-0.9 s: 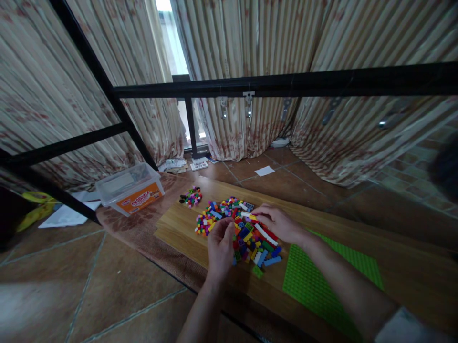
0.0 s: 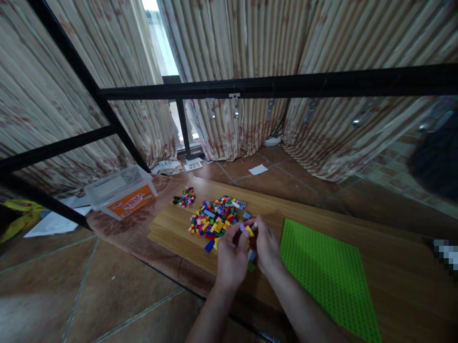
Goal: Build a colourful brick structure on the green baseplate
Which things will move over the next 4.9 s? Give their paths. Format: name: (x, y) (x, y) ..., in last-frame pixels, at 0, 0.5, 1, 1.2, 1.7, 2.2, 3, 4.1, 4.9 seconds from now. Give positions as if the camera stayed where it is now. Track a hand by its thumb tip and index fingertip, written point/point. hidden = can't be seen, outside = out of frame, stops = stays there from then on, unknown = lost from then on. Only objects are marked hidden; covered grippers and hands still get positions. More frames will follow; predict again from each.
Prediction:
grey brick: (240, 204) (240, 204) (240, 204) (240, 204) (240, 204) (240, 204) (240, 204) (335, 279) hidden
small lilac brick: (243, 229) (246, 233) (238, 229) (239, 230) (225, 221) hidden hidden hidden hidden
left hand: (251, 232)/(254, 225) (250, 239)/(253, 228) (246, 235)/(248, 229) (245, 235)/(247, 229) (231, 226)/(231, 222) (226, 222)/(230, 222) (207, 233)/(210, 227) (245, 288)/(250, 271) (325, 334)/(327, 306)
right hand: (260, 216)/(246, 226) (251, 225)/(244, 235) (260, 220)/(249, 230) (252, 220)/(245, 230) (255, 214)/(250, 220) (246, 216)/(242, 219) (257, 216)/(244, 214) (335, 283)/(330, 276) outside

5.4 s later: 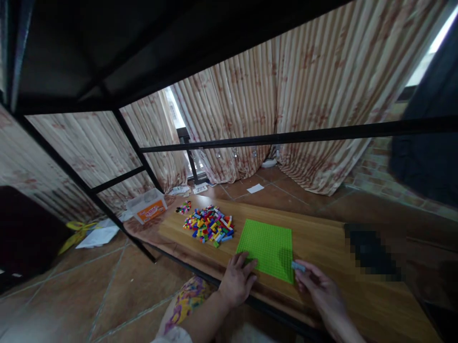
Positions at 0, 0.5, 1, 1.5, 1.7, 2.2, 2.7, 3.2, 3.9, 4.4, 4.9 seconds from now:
grey brick: (298, 266) (290, 246) (261, 229) (259, 232) (258, 231) stops
left hand: (254, 278)/(258, 263) (257, 277)/(258, 263) (249, 257)/(255, 249) (245, 252)/(252, 250) (243, 251)/(251, 248) (243, 247)/(251, 243) (244, 242)/(254, 232) (245, 242)/(256, 234) (245, 242)/(253, 231) (244, 238)/(252, 229) (229, 219)/(235, 217)
right hand: (297, 269)/(295, 263) (288, 249)/(289, 245) (262, 232)/(263, 230) (262, 236)/(260, 232) (260, 235)/(258, 232) (256, 233)/(254, 231) (257, 233)/(254, 232) (257, 232)/(254, 232) (259, 232)/(260, 228) (253, 234)/(253, 234) (253, 231)/(254, 231)

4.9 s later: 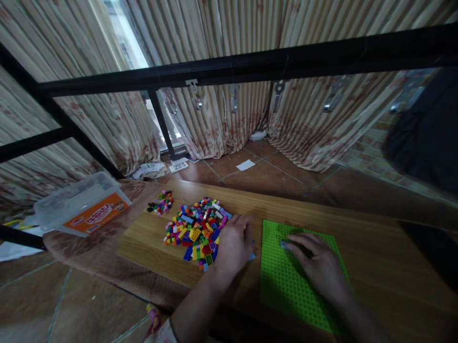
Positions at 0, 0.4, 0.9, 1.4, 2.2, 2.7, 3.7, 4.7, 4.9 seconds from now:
dark blue brick: hidden hidden hidden hidden (282, 251) (310, 240) (303, 247) (299, 247) (298, 247)
left hand: (247, 227)/(255, 222) (216, 216)/(224, 211) (212, 227)/(219, 220) (213, 238)/(222, 231) (282, 252)/(287, 253) (273, 251)/(285, 235) (287, 265)/(294, 246) (286, 261)/(293, 247) (284, 262)/(295, 247)
right hand: (289, 245)/(286, 241) (300, 241)/(297, 240) (302, 241)/(298, 240) (300, 242)/(296, 241) (290, 254)/(281, 247) (311, 245)/(307, 239) (305, 251)/(299, 247) (301, 245)/(299, 247) (301, 245)/(299, 246)

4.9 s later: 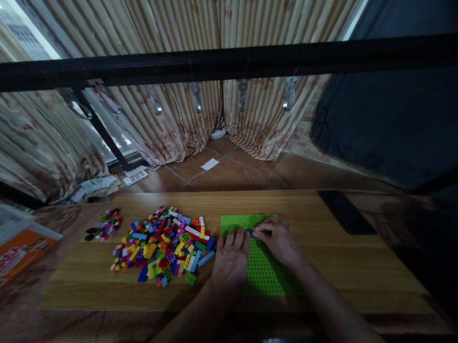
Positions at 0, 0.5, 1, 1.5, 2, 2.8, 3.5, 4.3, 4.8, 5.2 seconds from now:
dark blue brick: (210, 244) (210, 244) (210, 244) (210, 244) (210, 244) (207, 246) (221, 249) (243, 241) stops
left hand: (241, 251)/(249, 234) (238, 252)/(246, 230) (220, 235)/(227, 218) (181, 217)/(182, 205) (179, 218)/(183, 208) (167, 222)/(174, 213) (220, 249)/(228, 238) (228, 250)/(234, 239) stops
right hand: (254, 231)/(253, 232) (260, 224)/(255, 224) (251, 234)/(247, 232) (253, 234)/(249, 233) (234, 243)/(231, 236) (208, 253)/(204, 242) (222, 256)/(219, 239) (245, 246)/(241, 235) (246, 243)/(242, 234) (248, 238)/(245, 238)

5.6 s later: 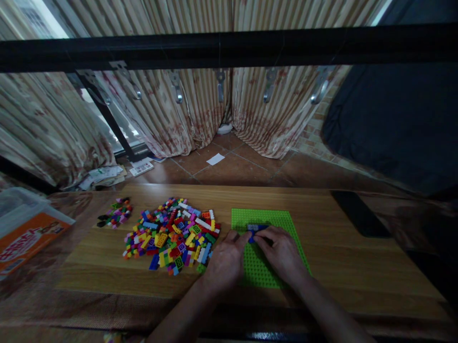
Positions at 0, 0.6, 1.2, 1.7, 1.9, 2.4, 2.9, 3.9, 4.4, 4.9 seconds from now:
long light blue brick: (215, 251) (215, 251) (215, 251) (215, 251) (215, 251) (215, 251) (215, 251) (225, 240) (246, 234) (266, 232)
left hand: (241, 250)/(251, 233) (236, 253)/(251, 235) (243, 248)/(251, 239) (239, 251)/(249, 231) (242, 245)/(249, 227) (264, 260)/(258, 236) (268, 264)/(258, 237) (224, 240)/(227, 241) (247, 237)/(247, 231) (242, 244)/(250, 228)
right hand: (256, 236)/(254, 240) (256, 235)/(253, 241) (256, 236)/(255, 245) (276, 222)/(271, 226) (279, 222)/(274, 222) (270, 228)/(262, 227) (268, 229)/(261, 230) (268, 224)/(263, 221) (254, 238)/(249, 235) (273, 233)/(269, 233)

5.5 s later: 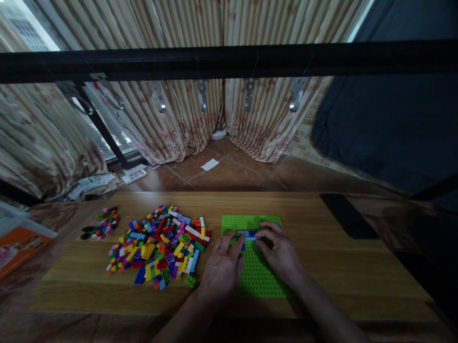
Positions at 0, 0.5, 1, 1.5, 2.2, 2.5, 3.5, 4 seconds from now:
long light blue brick: (251, 239) (245, 235) (208, 259) (205, 264) stops
long white brick: (193, 231) hidden hidden hidden hidden (227, 241) (249, 238) (249, 238)
left hand: (240, 257)/(244, 238) (202, 231)/(210, 223) (186, 230)/(189, 230) (188, 230)/(192, 231) (194, 231)/(197, 233) (219, 244)/(221, 247) (238, 255)/(243, 237) (242, 255)/(245, 238)
right hand: (258, 239)/(255, 239) (254, 239)/(252, 240) (210, 269)/(211, 270) (218, 264)/(214, 268) (227, 255)/(222, 254) (236, 244)/(231, 236) (257, 238)/(255, 241) (256, 236)/(255, 240)

